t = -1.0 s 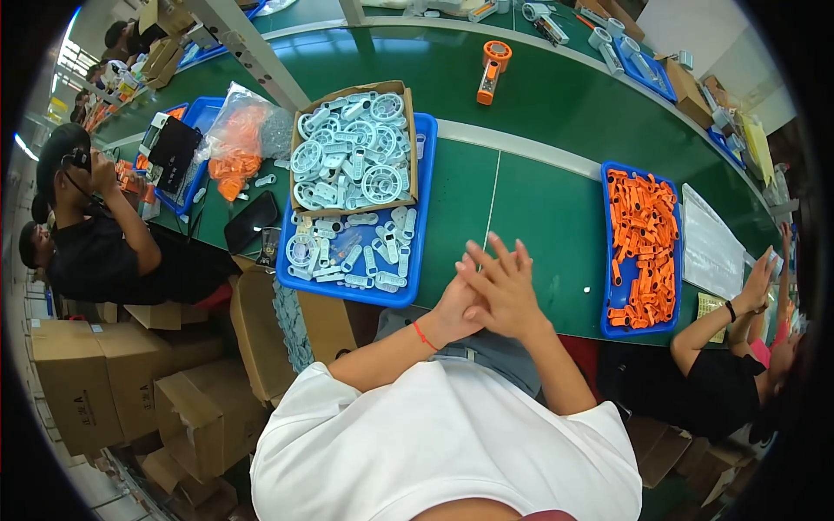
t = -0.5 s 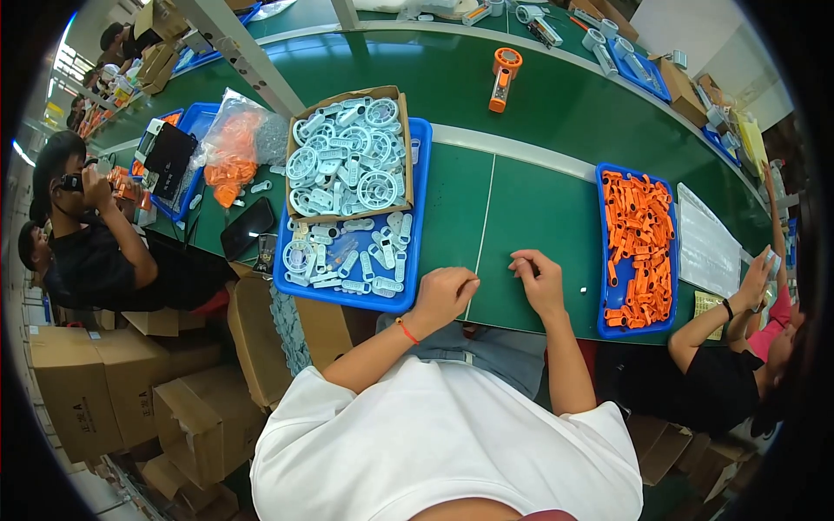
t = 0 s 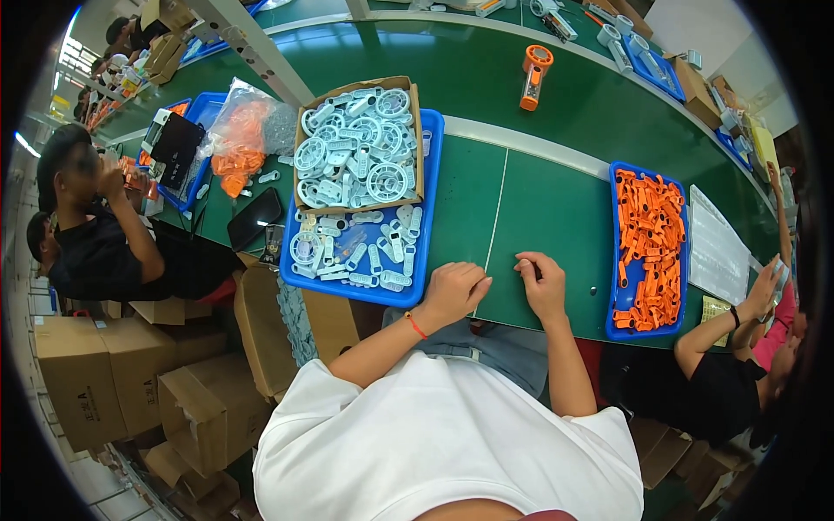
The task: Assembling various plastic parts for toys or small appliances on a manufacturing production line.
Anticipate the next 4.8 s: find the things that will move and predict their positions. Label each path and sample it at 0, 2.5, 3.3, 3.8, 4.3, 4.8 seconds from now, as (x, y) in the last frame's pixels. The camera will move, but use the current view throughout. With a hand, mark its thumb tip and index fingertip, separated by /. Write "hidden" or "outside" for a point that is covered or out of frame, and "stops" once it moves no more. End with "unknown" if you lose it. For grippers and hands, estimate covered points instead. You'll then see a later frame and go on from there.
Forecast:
left hand: (490, 279)/(476, 285) (491, 280)/(483, 281) (531, 217)/(530, 211) (516, 223)/(516, 221) stops
right hand: (522, 260)/(520, 257) (524, 260)/(521, 257) (533, 272)/(529, 272) (525, 270)/(523, 268) (516, 269)/(514, 268) (541, 214)/(560, 197)

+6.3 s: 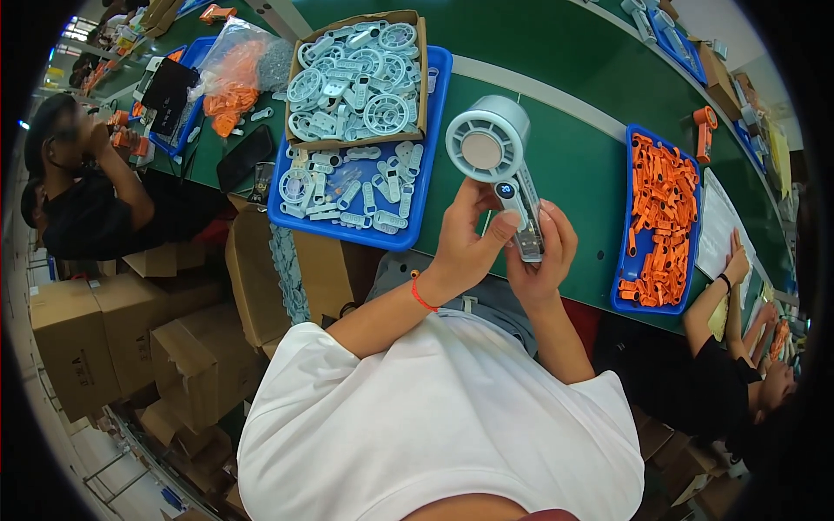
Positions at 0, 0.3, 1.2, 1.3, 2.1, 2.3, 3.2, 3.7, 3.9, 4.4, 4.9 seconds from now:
light blue handheld fan: (502, 169) (507, 173) (525, 182) (524, 184) (496, 186) (490, 184) (382, 186) (347, 176) stops
left hand: (517, 214)/(504, 174) (516, 216)/(508, 178) (523, 233)/(500, 177) (524, 235)/(499, 178) (477, 207)/(508, 203) (479, 204)/(502, 200) (369, 204)/(366, 174) (390, 212)/(384, 205) (507, 239)/(499, 242) (518, 234)/(497, 239) (529, 235)/(516, 236)
right hand: (509, 232)/(542, 212) (504, 241)/(532, 218) (510, 262)/(526, 222) (512, 263)/(528, 219) (508, 267)/(522, 203) (502, 257)/(514, 204) (524, 230)/(522, 216) (521, 234)/(517, 221) (519, 242)/(514, 232) (538, 336)/(539, 326) (532, 332)/(533, 328)

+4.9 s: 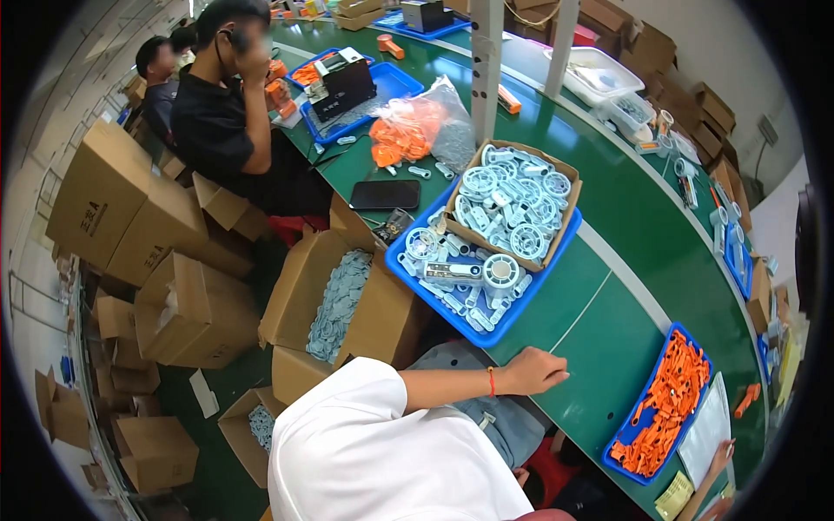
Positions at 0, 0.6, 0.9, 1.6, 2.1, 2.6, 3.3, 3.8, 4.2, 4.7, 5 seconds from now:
orange handheld fan: (507, 99) (507, 99) (507, 99) (507, 99) (507, 99) (530, 116) (621, 75) (574, 340) (572, 358) stops
small orange handle cover: hidden hidden hidden hidden (576, 374) (560, 382) (557, 383) (580, 396) (561, 388) stops
left hand: (565, 375)/(554, 373) (561, 361)/(553, 364) (559, 361)/(550, 364) (560, 366)/(554, 367) (619, 304)/(612, 315) (547, 115)/(523, 122) (637, 93)/(609, 73) (565, 382)/(563, 342) (550, 402)/(556, 357) (546, 398)/(554, 344) (548, 402)/(555, 345)
right hand: (514, 464)/(516, 461) (669, 395)/(668, 393) (659, 369)/(670, 349) (663, 383)/(663, 373) (579, 384)/(585, 373) (555, 391)/(566, 380) (552, 391)/(563, 380) (589, 396)/(591, 379) (564, 386)/(570, 374) stops

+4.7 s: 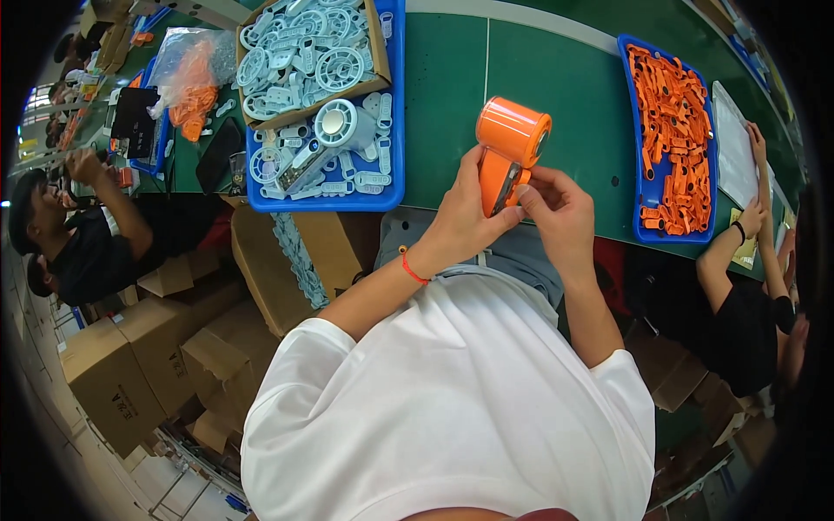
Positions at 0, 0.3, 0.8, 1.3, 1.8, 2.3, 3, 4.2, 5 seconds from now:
orange handheld fan: (507, 151) (516, 150) (518, 149) (520, 147) (538, 158) (535, 150) (529, 174) stops
left hand: (520, 212)/(487, 144) (525, 216)/(488, 145) (531, 212)/(493, 146) (525, 207)/(505, 155) (531, 216)/(519, 163) (536, 211)/(521, 158) (522, 199)/(531, 158) (530, 200)/(532, 164) (520, 184)/(533, 160)
right hand: (521, 187)/(525, 169) (523, 188)/(528, 175) (527, 186)/(531, 175) (527, 185)/(533, 164) (544, 189)/(531, 140) (541, 175)/(526, 135) (537, 203)/(541, 156) (542, 202)/(544, 169) (538, 199)/(545, 160)

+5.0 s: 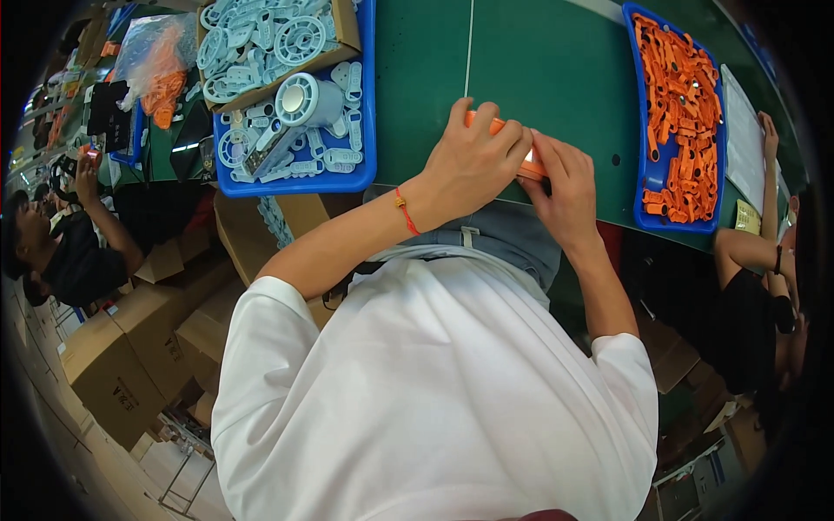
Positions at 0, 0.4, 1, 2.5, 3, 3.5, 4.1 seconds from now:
orange handheld fan: (511, 146) (542, 125) (533, 16) hidden hidden hidden hidden
orange handheld fan: hidden hidden hidden outside (475, 114) (493, 116) (509, 127)
small orange handle cover: hidden (545, 162) (532, 105) hidden hidden hidden hidden
small orange handle cover: hidden hidden hidden hidden (549, 144) (506, 163) (511, 171)
left hand: (509, 158)/(523, 133) (526, 180)/(520, 136) (484, 160)/(486, 117) unknown
right hand: (529, 175)/(537, 134) (537, 182)/(530, 148) (529, 121)/(530, 97) (670, 150)/(675, 133) (552, 149)/(549, 127) (509, 161)/(508, 136) (510, 164)/(520, 158)

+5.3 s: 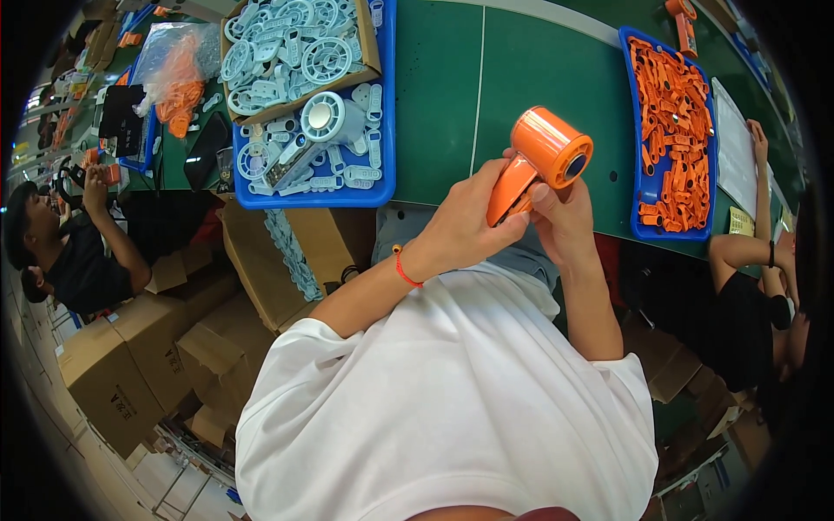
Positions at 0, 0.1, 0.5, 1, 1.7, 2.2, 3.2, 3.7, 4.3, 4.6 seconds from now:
orange handheld fan: (538, 162) (539, 158) (582, 172) (490, 140) (526, 152) (539, 118) outside stops
orange handheld fan: (140, 19) (140, 19) (140, 19) (140, 19) (140, 19) (140, 19) outside outside (451, 76) (518, 145)
small orange handle cover: (524, 201) (523, 198) hidden hidden hidden (537, 161) hidden hidden hidden hidden
left hand: (525, 221)/(513, 165) (525, 217)/(514, 166) (498, 173)/(476, 120) (517, 215)/(529, 193) (507, 175)/(522, 143) (482, 156)/(475, 130) outside outside (487, 137)/(498, 77) (523, 208)/(520, 155)
right hand: (541, 185)/(521, 147) (541, 181)/(522, 145) (539, 172)/(545, 142) (504, 164)/(515, 126) (526, 183)/(534, 143) (533, 168)/(538, 135) (576, 30)/(585, 15) (637, 155)/(648, 139) (565, 187)/(567, 171) (563, 195)/(568, 169)

